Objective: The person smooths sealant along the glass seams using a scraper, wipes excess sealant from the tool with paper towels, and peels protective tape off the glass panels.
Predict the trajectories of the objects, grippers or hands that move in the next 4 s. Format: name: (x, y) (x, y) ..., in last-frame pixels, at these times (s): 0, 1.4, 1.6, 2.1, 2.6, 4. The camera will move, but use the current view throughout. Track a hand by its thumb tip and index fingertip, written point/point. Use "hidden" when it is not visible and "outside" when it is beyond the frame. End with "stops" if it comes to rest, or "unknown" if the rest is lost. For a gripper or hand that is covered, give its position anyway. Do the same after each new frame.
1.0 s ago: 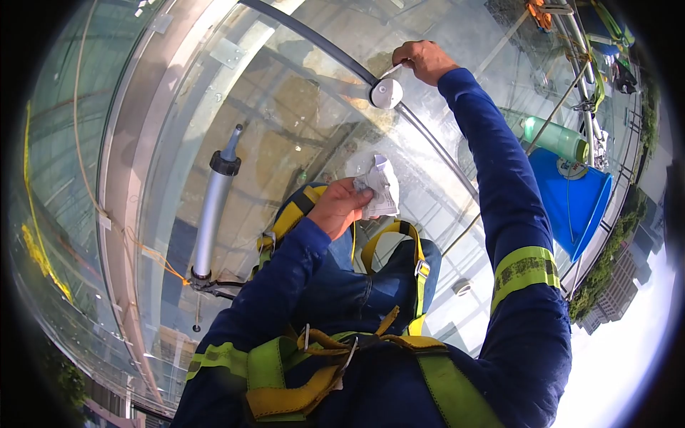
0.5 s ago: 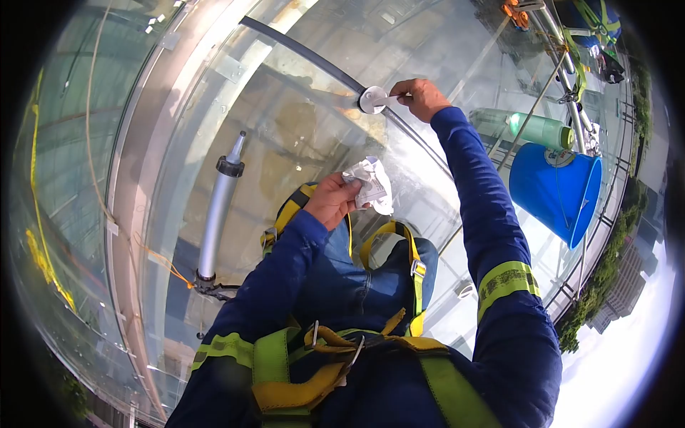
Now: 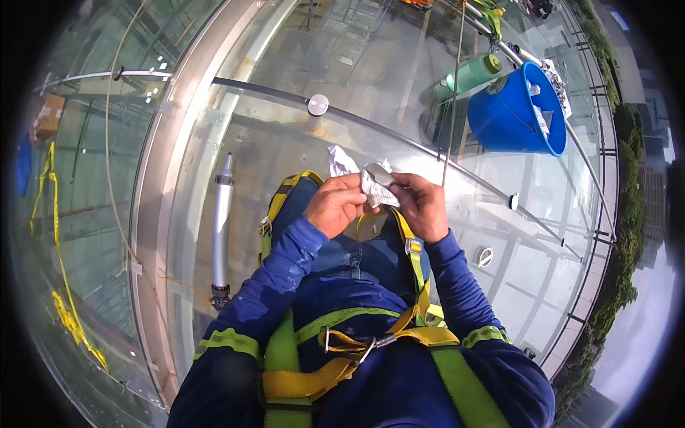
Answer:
small flat sealant scraper: (380, 174) (434, 206) (475, 244) (491, 249) (484, 257) (484, 257)
crumpled sealant-stained paper towel: (376, 192) (399, 151) (370, 161) (326, 177) (316, 172) (295, 163)
loose white wiping towel: (341, 162) (341, 162) (341, 162) (341, 162) (325, 168) (339, 158)
left hand: (365, 192)/(378, 183) (405, 153)/(401, 153) (377, 166)/(373, 161) (330, 181)/(328, 173) (321, 175)/(317, 168) (301, 165)/(298, 162)
right hand: (395, 188)/(394, 177) (439, 224)/(439, 218) (474, 251)/(475, 251) (487, 241)/(491, 245) (338, 164)/(333, 152) (331, 142)/(325, 140)

